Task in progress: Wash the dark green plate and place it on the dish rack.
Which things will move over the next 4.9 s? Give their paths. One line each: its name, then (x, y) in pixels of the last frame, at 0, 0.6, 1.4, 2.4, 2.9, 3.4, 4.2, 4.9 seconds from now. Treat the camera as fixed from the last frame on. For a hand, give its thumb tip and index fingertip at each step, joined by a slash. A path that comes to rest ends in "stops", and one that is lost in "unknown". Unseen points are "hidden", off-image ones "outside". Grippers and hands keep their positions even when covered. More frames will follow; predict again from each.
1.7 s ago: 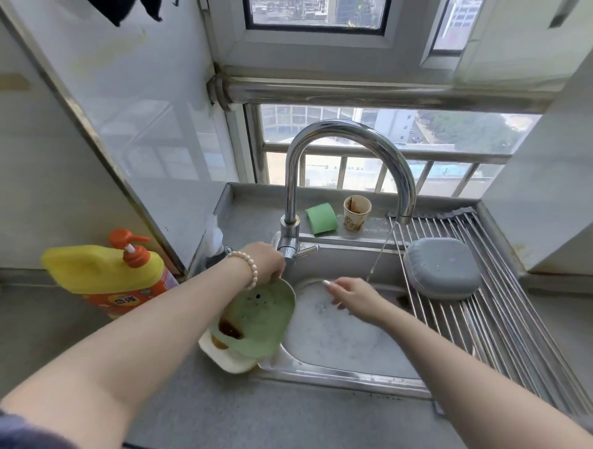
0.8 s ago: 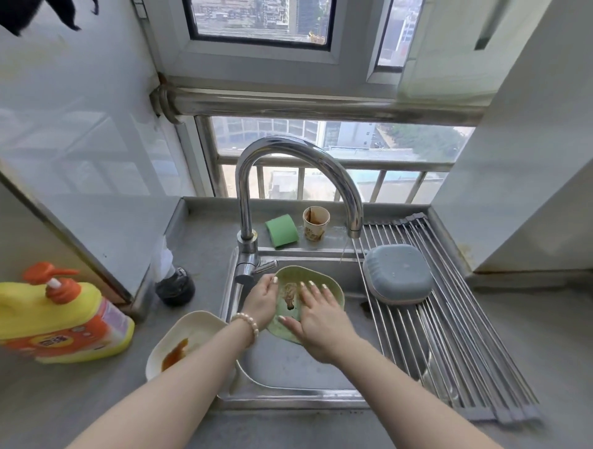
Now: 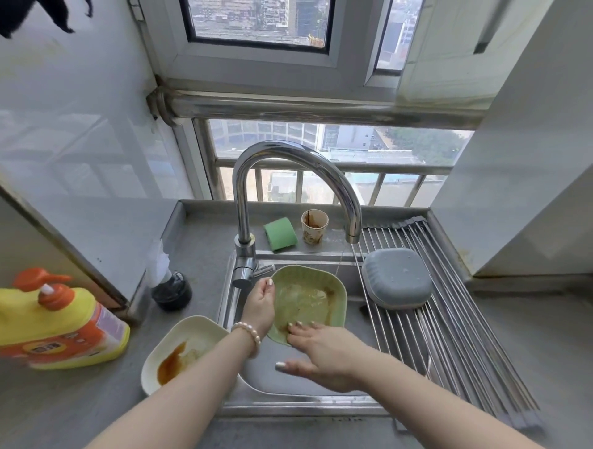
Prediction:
green square plate: (307, 304) (320, 303) (313, 306) (308, 309) (298, 297) (300, 298) (303, 292) (310, 292)
left hand: (270, 281)/(276, 292) (282, 284)/(294, 287) (270, 284)/(280, 285) (274, 298)/(278, 293) (300, 321)/(304, 308) (284, 291)/(296, 291) (297, 293)/(313, 290) (289, 294)/(312, 298)
right hand: (280, 363)/(291, 335) (279, 325)/(293, 290) (330, 354)/(326, 348) (319, 354)/(319, 363) (335, 368)/(323, 355) (331, 338)/(325, 341) (296, 339)/(285, 334) (295, 342)/(282, 339)

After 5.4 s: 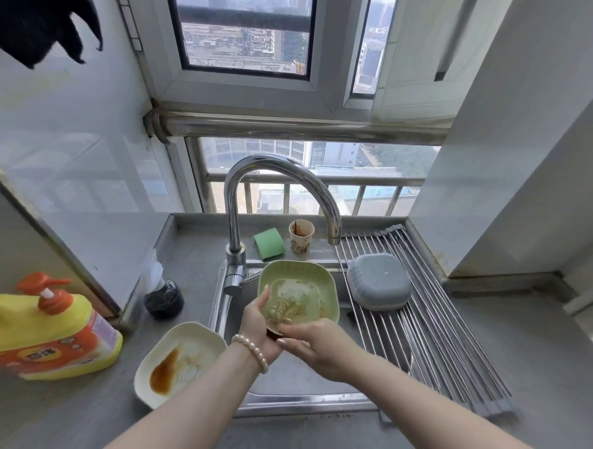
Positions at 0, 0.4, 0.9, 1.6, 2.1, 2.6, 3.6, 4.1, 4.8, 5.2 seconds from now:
green square plate: (298, 296) (304, 304) (301, 306) (316, 307) (299, 287) (298, 283) (318, 309) (300, 312) (291, 292) (295, 299)
left hand: (273, 287)/(301, 298) (276, 289)/(304, 303) (271, 293)/(300, 305) (286, 291)/(307, 299) (291, 288)/(307, 293) (291, 292)/(304, 291) (291, 297)/(312, 301) (282, 287)/(285, 290) (248, 281)/(272, 292) (254, 278)/(273, 289)
right hand: (280, 335)/(272, 328) (273, 341)/(273, 314) (294, 330)/(304, 312) (261, 325)/(276, 291) (295, 350)/(294, 343) (306, 331)/(305, 333) (276, 319)/(285, 294) (311, 323)/(323, 317) (284, 324)/(279, 294) (289, 311)/(283, 285)

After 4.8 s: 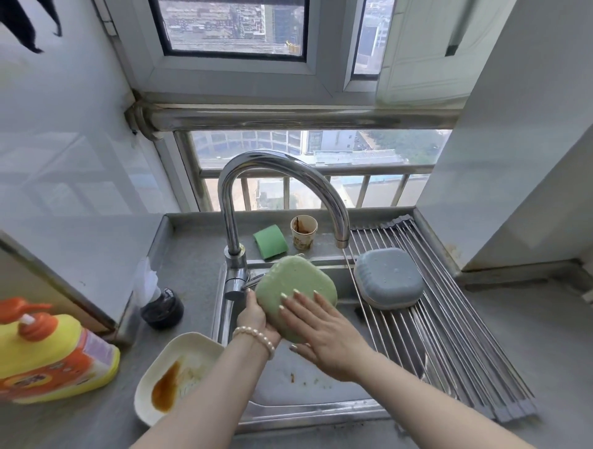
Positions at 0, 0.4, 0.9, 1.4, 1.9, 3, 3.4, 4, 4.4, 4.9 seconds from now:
green square plate: (296, 294) (300, 302) (313, 309) (324, 317) (301, 291) (303, 304) (315, 319) (303, 320) (309, 312) (304, 312)
left hand: (250, 286)/(275, 295) (256, 281)/(277, 292) (285, 256)/(287, 283) (325, 267)/(312, 286) (261, 275)/(275, 280) (325, 346)/(338, 290) (309, 274)/(292, 296) (278, 307)/(291, 303) (276, 299)/(297, 307) (271, 306)/(288, 310)
right hand: (290, 334)/(283, 300) (295, 321)/(287, 290) (330, 266)/(338, 275) (334, 265)/(340, 282) (281, 311)/(278, 286) (341, 284)/(331, 287) (322, 267)/(334, 303) (310, 337)/(319, 314) (276, 353)/(272, 322) (269, 349)/(274, 340)

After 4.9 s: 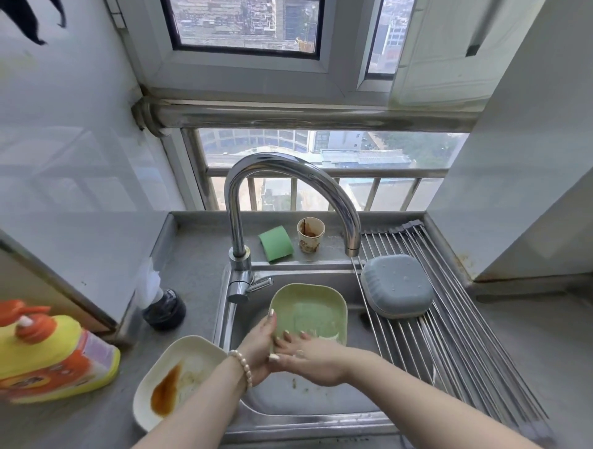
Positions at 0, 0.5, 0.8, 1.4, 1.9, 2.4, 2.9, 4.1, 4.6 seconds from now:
green square plate: (309, 319) (310, 346) (307, 335) (341, 312) (333, 308) (322, 307) (322, 311) (317, 309) (320, 323)
chrome faucet lever handle: (258, 284) (258, 284) (251, 296) stops
left hand: (275, 312)/(292, 316) (284, 340)/(294, 327) (288, 323)/(298, 330) (315, 315)/(330, 312) (303, 307)/(321, 304) (292, 304)/(310, 305) (292, 310)/(314, 312) (304, 296)/(293, 275) (306, 289)/(309, 270)
right hand: (272, 359)/(278, 348) (276, 299)/(274, 283) (266, 312)/(264, 295) (304, 317)/(314, 294) (293, 331)/(299, 302) (300, 345)/(303, 317) (309, 336)/(310, 314) (317, 298)/(316, 298) (347, 264)/(338, 284)

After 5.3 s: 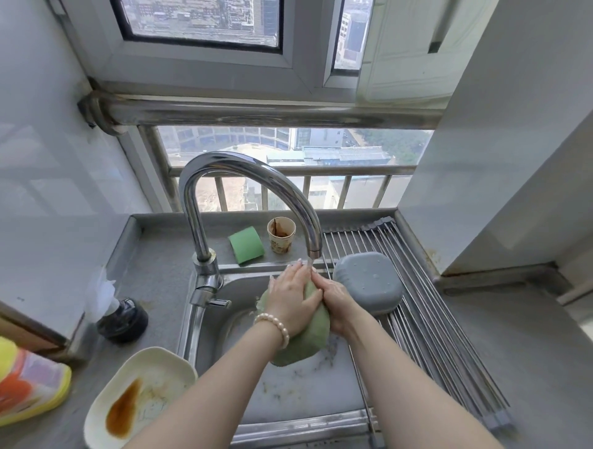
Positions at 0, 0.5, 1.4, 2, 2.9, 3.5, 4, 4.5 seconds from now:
green square plate: (296, 324) (295, 316) (296, 311) (302, 313) (299, 308) (299, 296) (287, 295) (289, 291)
left hand: (320, 286)/(311, 257) (289, 258)/(282, 285) (281, 244)/(276, 276) (294, 253)/(297, 269) (277, 256)/(284, 275) (255, 266)/(269, 281) (242, 280)/(255, 289) (294, 271)/(258, 264)
right hand: (308, 269)/(291, 278) (294, 249)/(297, 266) (300, 255)/(308, 261) (326, 258)/(315, 280) (306, 251)/(311, 276) (294, 247)/(305, 255) (289, 267)/(307, 258) (331, 274)/(326, 275)

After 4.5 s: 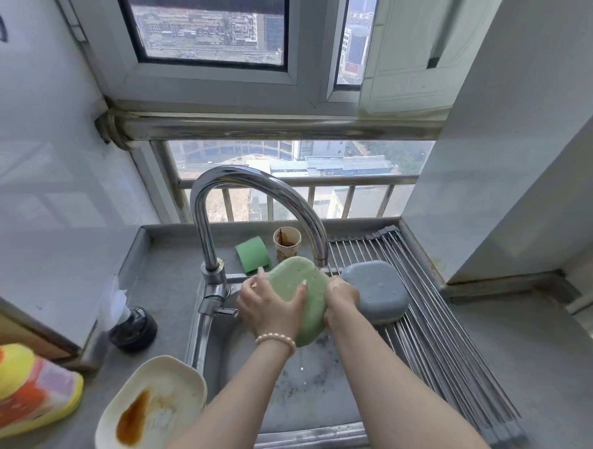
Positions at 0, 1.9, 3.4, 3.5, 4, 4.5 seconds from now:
green square plate: (296, 300) (300, 300) (309, 315) (305, 315) (303, 309) (307, 302)
left hand: (300, 279)/(265, 273) (324, 297)/(303, 296) (285, 289)/(296, 304) (279, 304)/(299, 320) (267, 284)/(290, 302) (267, 279)/(290, 287)
right hand: (337, 283)/(332, 284) (324, 283)/(333, 282) (310, 266)/(321, 293) (309, 271)/(320, 298) (303, 326)/(319, 321) (266, 313)/(267, 288)

